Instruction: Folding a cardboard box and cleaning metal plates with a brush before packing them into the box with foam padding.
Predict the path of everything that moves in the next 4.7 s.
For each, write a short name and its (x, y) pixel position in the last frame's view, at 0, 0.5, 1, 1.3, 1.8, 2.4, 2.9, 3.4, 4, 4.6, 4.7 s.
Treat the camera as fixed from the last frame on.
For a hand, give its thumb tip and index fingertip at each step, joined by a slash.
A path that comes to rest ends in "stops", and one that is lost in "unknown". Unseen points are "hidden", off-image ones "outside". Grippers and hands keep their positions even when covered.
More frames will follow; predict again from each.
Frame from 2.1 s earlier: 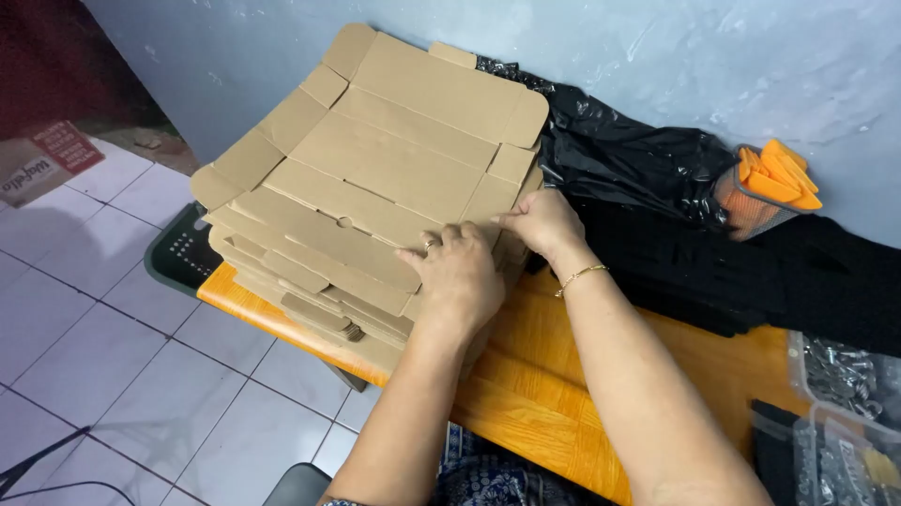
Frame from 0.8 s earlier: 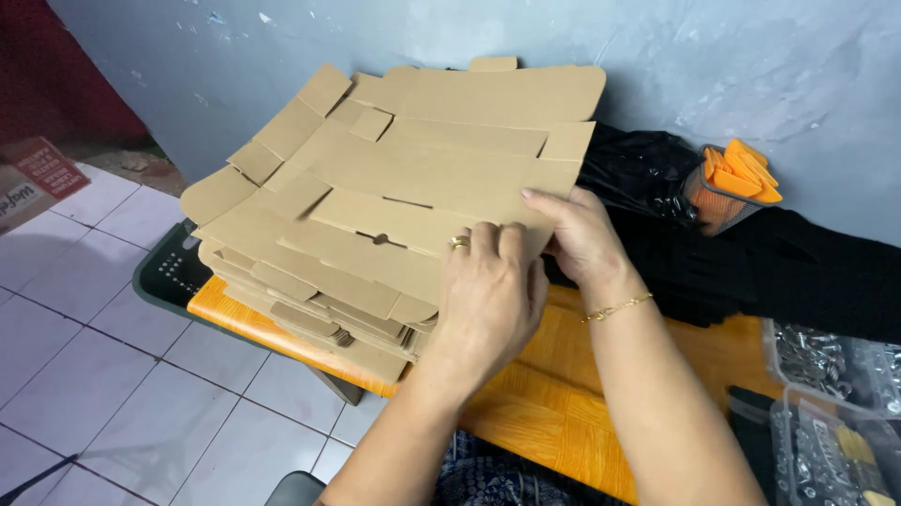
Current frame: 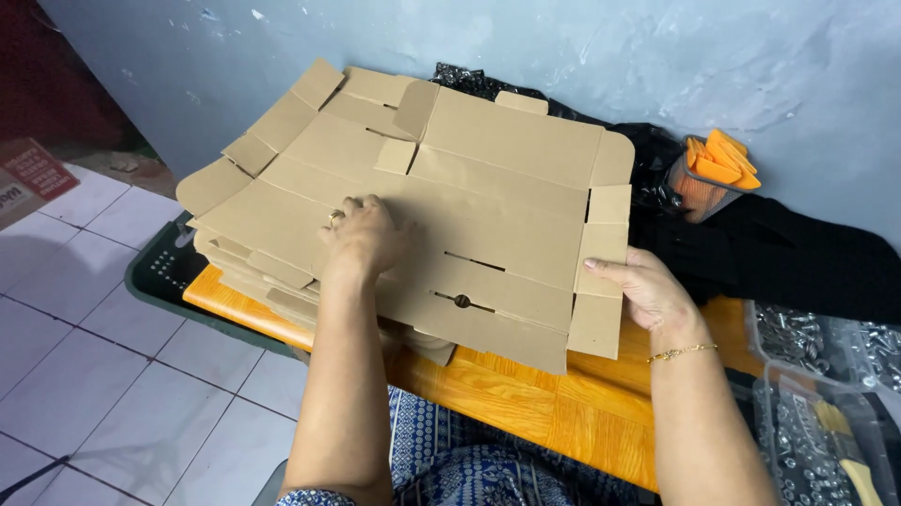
brown cardboard box blank: (493, 221) (522, 236) (564, 279) (579, 296) (588, 313) stops
paintbrush with orange-tipped handle: (856, 472) (856, 472) (856, 472) (856, 472) (856, 472) (855, 454) (854, 444) (850, 399) (611, 343) (710, 287) (700, 315)
left hand: (410, 225)/(372, 212) (410, 241)/(387, 187) (451, 278)/(446, 232) (481, 317)/(471, 250) (540, 335)/(547, 288) (570, 364)/(559, 309) (572, 363)/(570, 314) (579, 363)/(572, 313) (587, 375)/(565, 308) (587, 366)/(568, 314) (588, 366)/(568, 314)
right hand: (576, 264)/(577, 248) (592, 279)/(598, 269) (654, 322)/(660, 306) (681, 348)/(670, 338) (724, 358)/(695, 363) (748, 355)/(729, 332) (841, 482)/(860, 454) (850, 431)/(857, 389) (624, 348)/(612, 368) (732, 325)/(701, 310) (721, 340)/(711, 356)

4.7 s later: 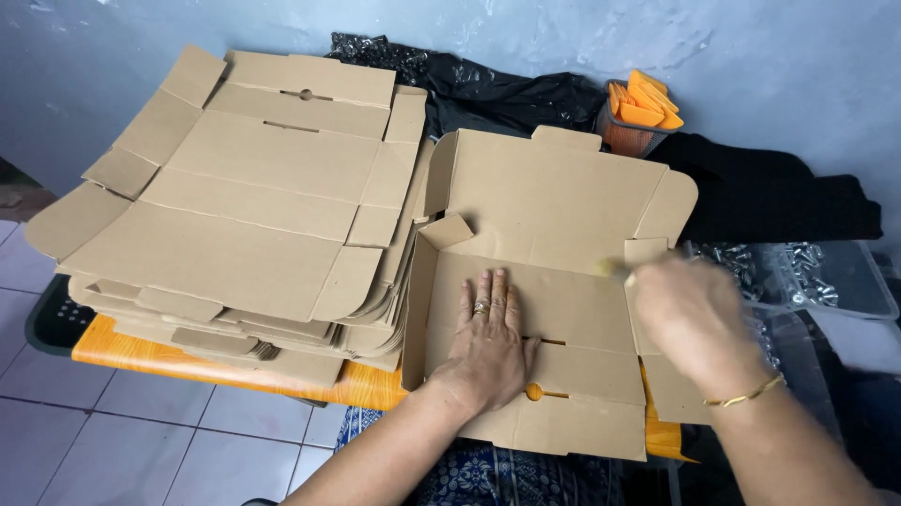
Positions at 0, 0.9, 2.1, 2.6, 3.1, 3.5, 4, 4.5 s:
paintbrush with orange-tipped handle: (633, 278) (508, 262) (640, 274) (625, 232) (569, 237) (541, 226) (499, 218) (550, 196)
right hand: (662, 288)/(655, 305) (513, 294)/(514, 303) (645, 252)/(652, 270) (613, 255)/(616, 245) (576, 244)/(576, 231) (554, 233)/(542, 214) (508, 226)/(506, 211) (564, 190)/(564, 180)

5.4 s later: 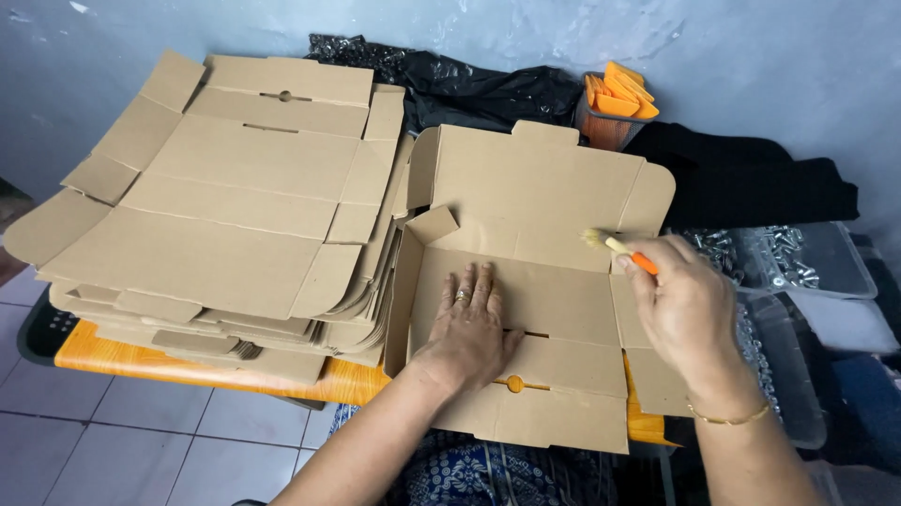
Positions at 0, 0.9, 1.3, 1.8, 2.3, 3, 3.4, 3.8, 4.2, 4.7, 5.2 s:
paintbrush with orange-tipped handle: (621, 249) (562, 385) (574, 386) (537, 399) (609, 371) (590, 382) (582, 366) (597, 325) (578, 301) (611, 300) (661, 301)
left hand: (522, 331)/(498, 283) (517, 300)/(498, 273) (521, 302)/(501, 289) (515, 299)/(511, 290) (515, 306)/(505, 303) (509, 322)/(499, 282) (510, 322)/(500, 284) (510, 326)/(499, 283) (512, 326)/(501, 283) (507, 330)/(496, 295) (470, 276)/(437, 209)
right hand: (629, 264)/(628, 247) (581, 416)/(571, 386) (587, 421)/(584, 388) (545, 428)/(544, 395) (623, 398)/(622, 374) (608, 418)/(607, 389) (596, 392)/(592, 369) (608, 347)/(605, 324) (598, 316)/(591, 295) (625, 310)/(634, 295) (681, 257)/(682, 281)

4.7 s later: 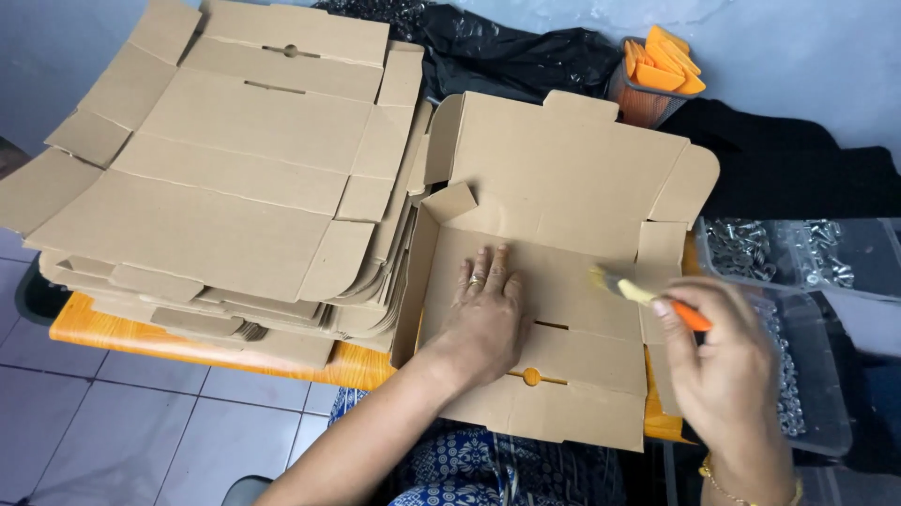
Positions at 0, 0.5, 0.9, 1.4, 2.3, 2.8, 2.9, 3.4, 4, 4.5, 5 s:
brown cardboard box blank: (539, 270) (542, 275) (547, 275) (554, 273) (579, 261) (596, 197) (593, 197) (578, 201) (579, 199) stops
paintbrush with orange-tipped handle: (645, 297) (695, 298) (678, 271) (687, 247) (718, 275) (708, 159) (693, 173) (619, 284) (631, 291) (639, 303) (611, 301)
left hand: (525, 318)/(514, 280) (489, 260)/(456, 186) (464, 244)/(435, 194) (471, 243)/(440, 203) (500, 227)/(482, 231) (553, 198)/(529, 174) (545, 224)/(519, 199) (555, 304)/(546, 246) (495, 297)/(537, 250) (488, 297)/(536, 255) (542, 245)/(536, 228)
right hand: (661, 308)/(671, 292) (723, 252)/(720, 278) (665, 266)/(660, 283) (678, 237)/(676, 242) (695, 284)/(702, 264) (690, 166)/(690, 155) (673, 182)/(690, 189) (599, 282)/(601, 275) (622, 293)/(628, 317) (629, 298)/(631, 317) (600, 301)/(598, 310)

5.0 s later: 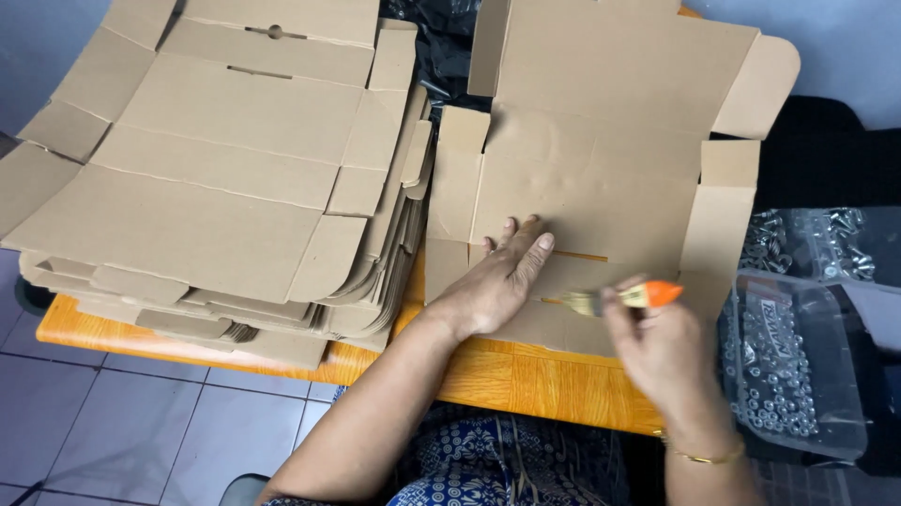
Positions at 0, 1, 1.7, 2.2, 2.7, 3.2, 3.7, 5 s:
paintbrush with orange-tipped handle: (622, 298) (647, 252) (605, 200) (483, 225) (480, 184) (480, 183) (489, 235) (633, 301)
left hand: (550, 242)/(543, 221) (545, 226)/(539, 225) (561, 298)/(542, 249) (555, 308)/(549, 282) (565, 307)/(556, 269) (555, 309)/(550, 274) (550, 303)/(544, 293) (560, 308)/(548, 271)
right hand: (610, 299)/(608, 307) (633, 259)/(647, 283) (582, 206)/(583, 215) (474, 241)/(470, 240) (472, 192)/(457, 178) (474, 191)/(465, 181) (477, 252)/(475, 256) (613, 311)/(612, 330)

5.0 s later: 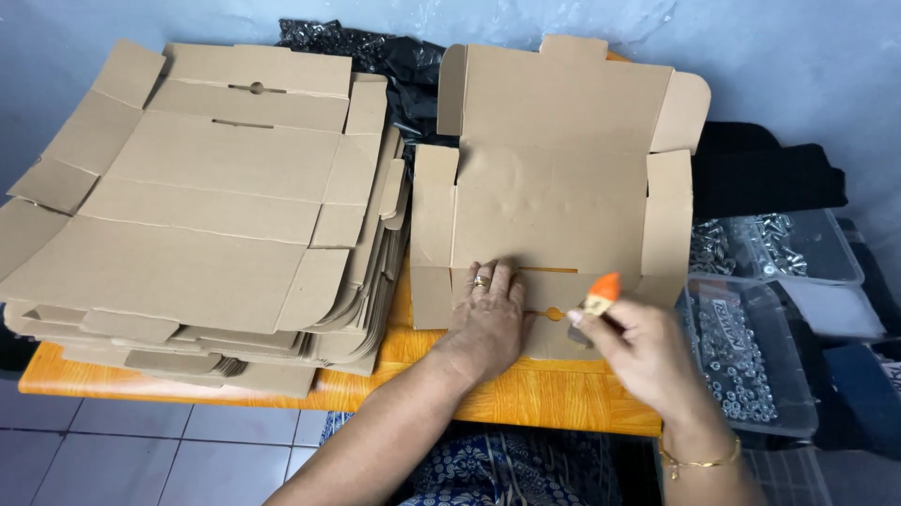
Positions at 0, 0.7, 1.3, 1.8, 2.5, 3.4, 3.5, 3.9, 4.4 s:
brown cardboard box blank: (552, 208) (552, 210) (550, 210) (550, 210) (544, 230) (525, 212) (530, 215) (531, 225) (536, 234)
paintbrush with orange-tipped handle: (594, 306) (591, 320) (839, 345) (774, 376) stops
left hand: (534, 322)/(520, 288) (567, 382)/(536, 282) (557, 361)/(536, 299) (507, 336)/(522, 329) (507, 306)/(505, 264) (432, 276)/(425, 212) (444, 285)/(444, 233) (454, 292)/(440, 282) (483, 290)/(481, 302)
right hand: (578, 318)/(580, 336) (573, 328)/(573, 304) (849, 335)/(852, 328) (822, 393)/(845, 378) (630, 320)/(627, 307) (624, 352)/(612, 338) (629, 352)/(619, 334) (620, 336)/(612, 329) (593, 344)/(589, 335)

